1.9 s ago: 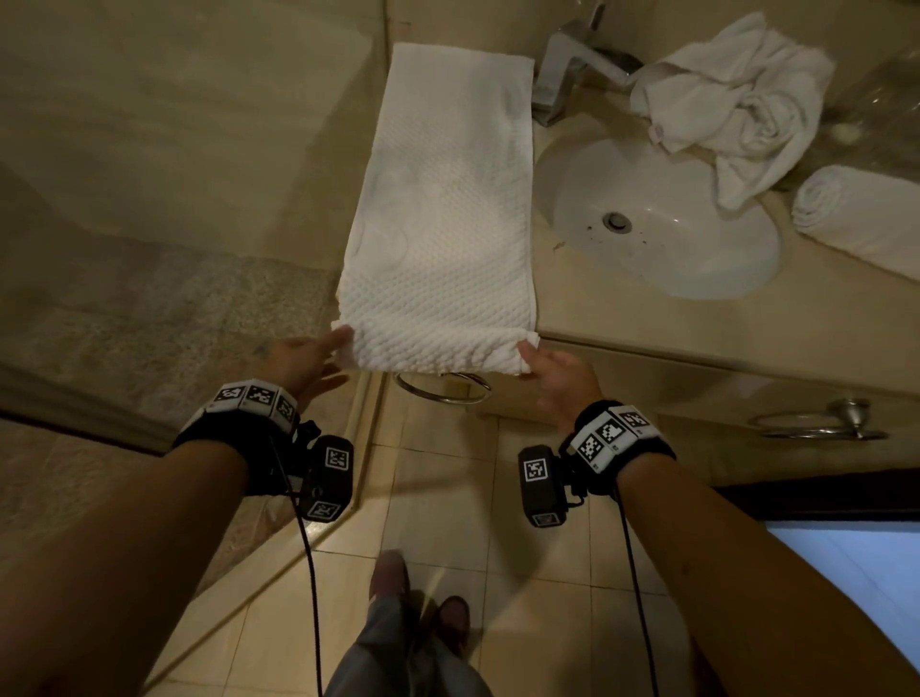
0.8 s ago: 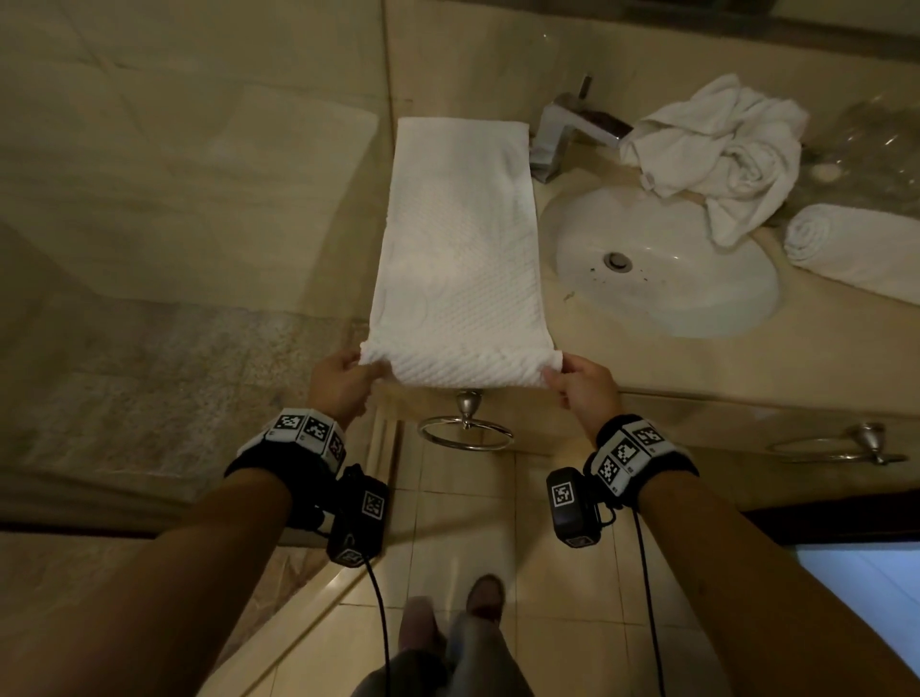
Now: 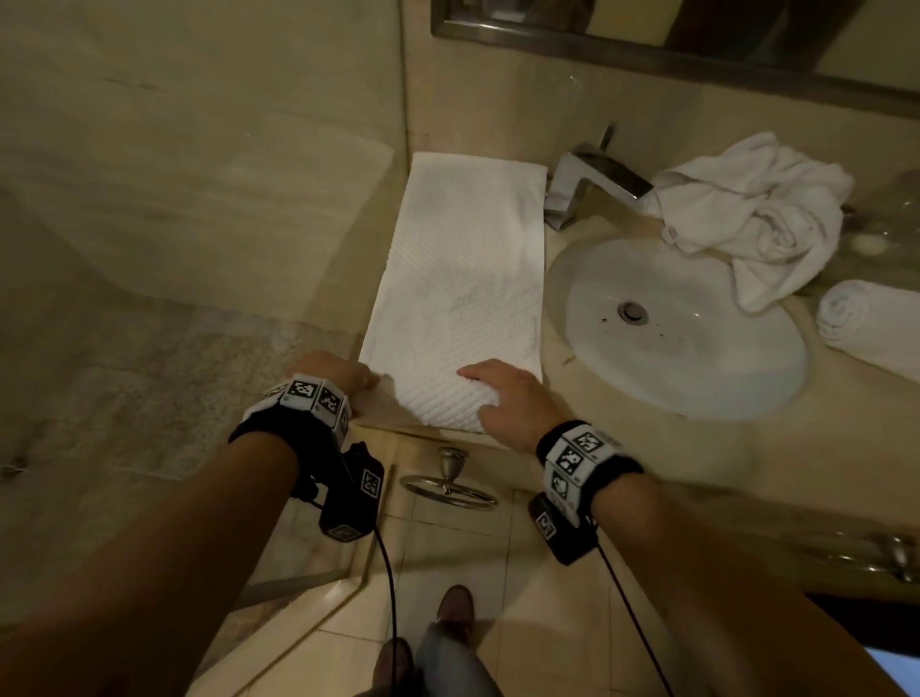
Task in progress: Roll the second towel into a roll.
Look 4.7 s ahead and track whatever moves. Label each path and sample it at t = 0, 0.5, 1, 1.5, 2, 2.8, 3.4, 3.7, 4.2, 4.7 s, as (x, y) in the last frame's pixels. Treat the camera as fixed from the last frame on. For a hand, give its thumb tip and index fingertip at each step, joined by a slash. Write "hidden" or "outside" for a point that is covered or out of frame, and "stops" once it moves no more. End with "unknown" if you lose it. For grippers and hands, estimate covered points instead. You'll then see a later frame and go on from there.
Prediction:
white textured towel: (463, 295) (464, 285) (465, 261) (463, 252) (468, 243) (467, 236) (466, 240) (466, 239) (467, 232) (463, 250)
left hand: (381, 374)/(357, 385) (406, 397)/(411, 349) (436, 368)/(432, 344) (430, 377)/(448, 321) (452, 338)/(439, 315) (443, 345)/(462, 294) (442, 361)/(460, 306) (457, 349)/(459, 307) (427, 316)/(440, 293) (453, 308)/(454, 293)
right hand: (476, 412)/(457, 373) (456, 414)/(454, 366) (470, 403)/(459, 346) (464, 363)/(466, 356) (461, 352)/(452, 309) (457, 354)/(473, 314) (457, 357)/(475, 321) (480, 349)/(481, 303) (450, 311)/(466, 287) (487, 342)/(475, 293)

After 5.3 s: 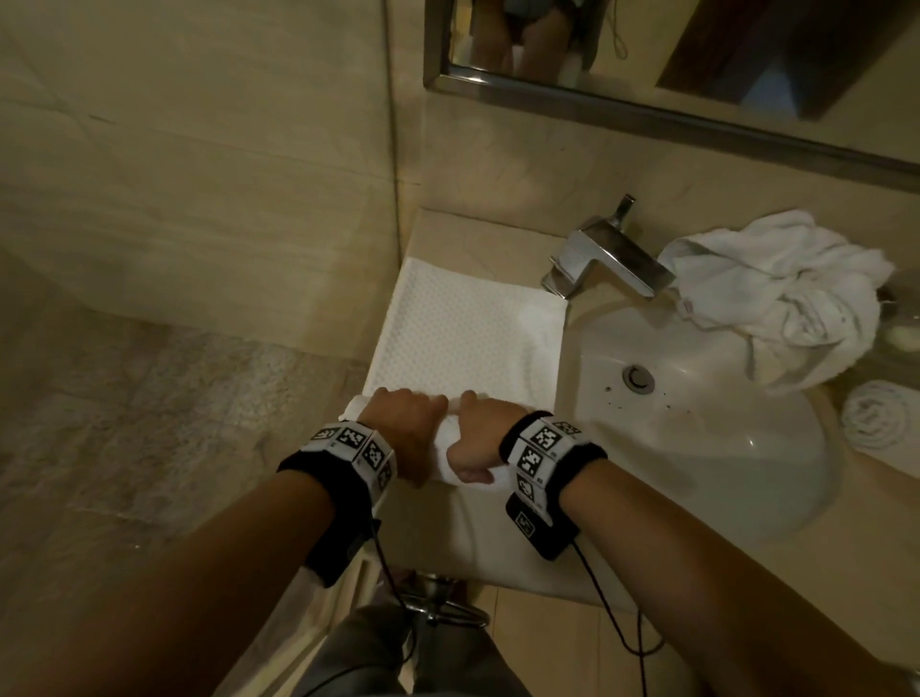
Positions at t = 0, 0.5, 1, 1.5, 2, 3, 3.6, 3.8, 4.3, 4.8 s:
white textured towel: (463, 365) (467, 365) (460, 373) (463, 369) (465, 382) (464, 385) (461, 424) (467, 434) (434, 410) (474, 402)
left hand: (425, 474)/(439, 414) (430, 455)/(442, 394) (423, 467)/(452, 407) (434, 447)/(445, 404) (435, 459)/(443, 405) (438, 465)/(448, 417) (441, 457)/(445, 427) (437, 462)/(455, 414) (450, 418)/(396, 373) (426, 357)/(375, 378)
right hand: (479, 476)/(464, 417) (451, 469)/(456, 401) (475, 487)/(466, 402) (486, 466)/(479, 458) (474, 482)/(461, 383) (470, 470)/(461, 395) (446, 466)/(462, 395) (469, 468)/(461, 387) (484, 448)/(466, 385) (524, 370)/(546, 395)

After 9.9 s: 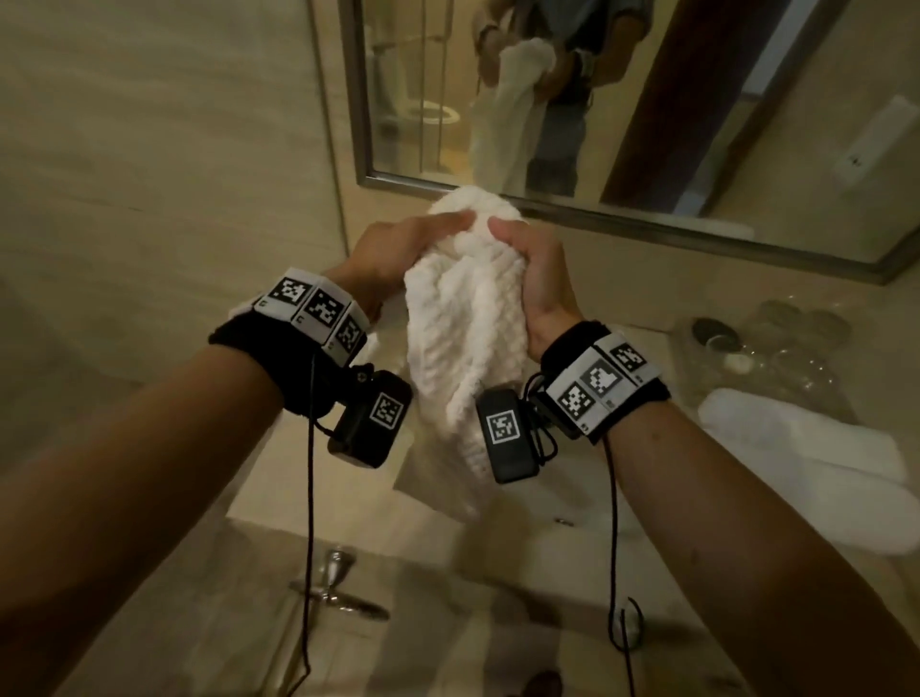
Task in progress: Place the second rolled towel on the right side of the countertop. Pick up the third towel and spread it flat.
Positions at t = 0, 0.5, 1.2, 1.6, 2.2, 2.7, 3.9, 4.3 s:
white embossed towel: (463, 331) (336, 433) (218, 688) outside outside (294, 691) (306, 578) (286, 573)
left hand: (482, 215)/(458, 246) (299, 312)/(306, 345) (241, 504)/(236, 538) (281, 684)/(274, 640) outside/(392, 664) (297, 574)/(247, 570) (213, 530)/(201, 537) (211, 461)/(196, 457)
right hand: (479, 223)/(465, 234) (333, 368)/(345, 372) (270, 569)/(228, 619) outside outside/(357, 636) (317, 563)/(339, 533) (400, 484)/(434, 475) (411, 463)/(431, 469)

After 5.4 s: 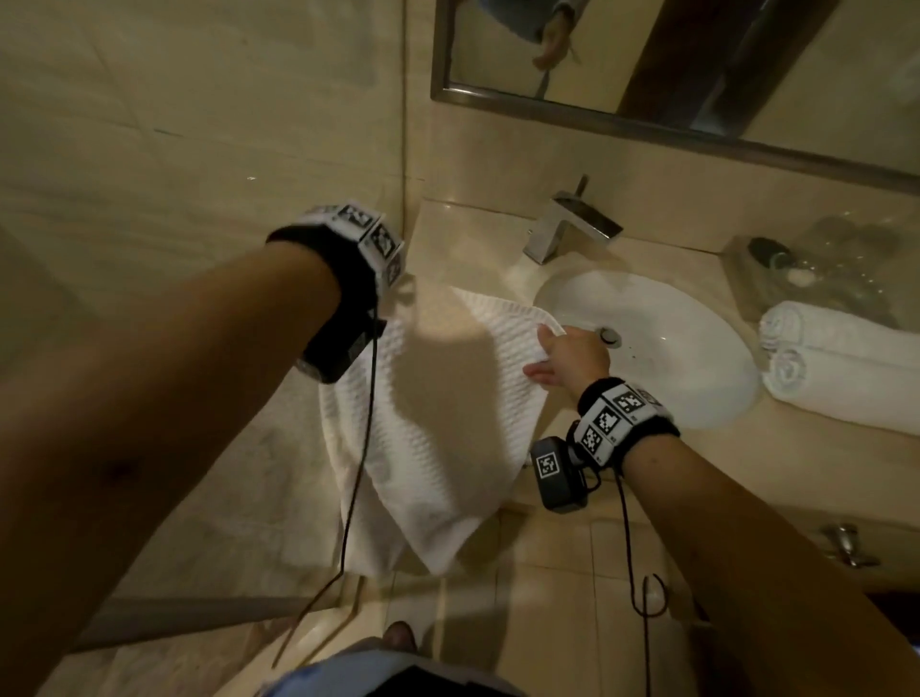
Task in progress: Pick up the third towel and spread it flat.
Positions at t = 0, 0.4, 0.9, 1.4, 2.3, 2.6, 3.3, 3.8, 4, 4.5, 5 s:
white embossed towel: (438, 417) (452, 412) (459, 371) (458, 360) (456, 368) (460, 334) (462, 312) (465, 311) (467, 319) (459, 330) (458, 345)
left hand: (368, 270)/(358, 276) (386, 302)/(377, 307) (397, 226)/(374, 226) (393, 228)/(385, 231) (401, 260)/(400, 265) (418, 210)/(414, 211) (426, 189)/(420, 197) (474, 233)/(461, 220) (474, 233)/(457, 213) (476, 237)/(467, 214) (470, 278)/(441, 246)
right hand: (538, 325)/(539, 335) (560, 315)/(549, 322) (577, 272)/(571, 276) (534, 265)/(534, 272) (518, 293)/(521, 277) (510, 262)/(524, 224) (504, 234)/(509, 209) (479, 234)/(494, 216) (479, 236)/(495, 218) (465, 236)/(481, 229) (474, 246)/(490, 230)

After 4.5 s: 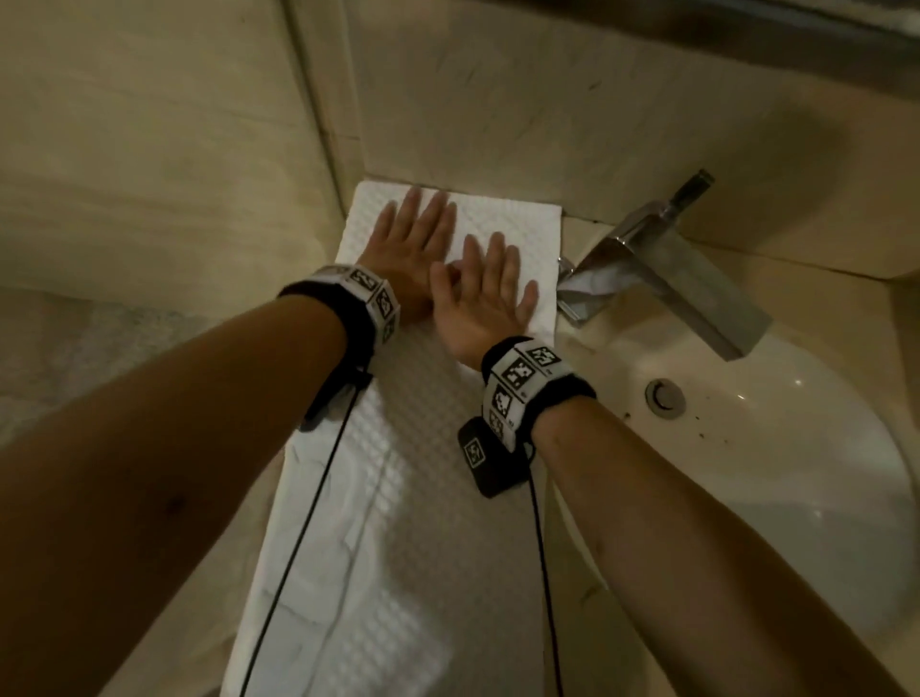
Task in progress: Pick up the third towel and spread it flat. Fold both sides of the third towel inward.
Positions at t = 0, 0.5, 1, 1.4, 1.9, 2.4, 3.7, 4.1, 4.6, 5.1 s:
white embossed towel: (424, 446) (420, 485) (420, 485) (408, 458) (406, 408) (404, 404) (379, 436) (393, 443) (375, 425) (422, 436)
left hand: (460, 263)/(447, 206) (442, 369)/(393, 292) (444, 381)/(401, 283) (384, 275)/(377, 231) (369, 212)/(359, 178) (370, 207)/(351, 201) (330, 214)/(323, 201) (403, 143)/(369, 112) (488, 98)/(471, 120) (506, 105)/(504, 126)
right hand: (437, 270)/(471, 241) (454, 298)/(486, 251) (443, 372)/(472, 312) (418, 286)/(444, 232) (403, 295)/(407, 237) (380, 258)/(379, 192) (365, 278)/(391, 202) (374, 272)/(396, 200) unknown

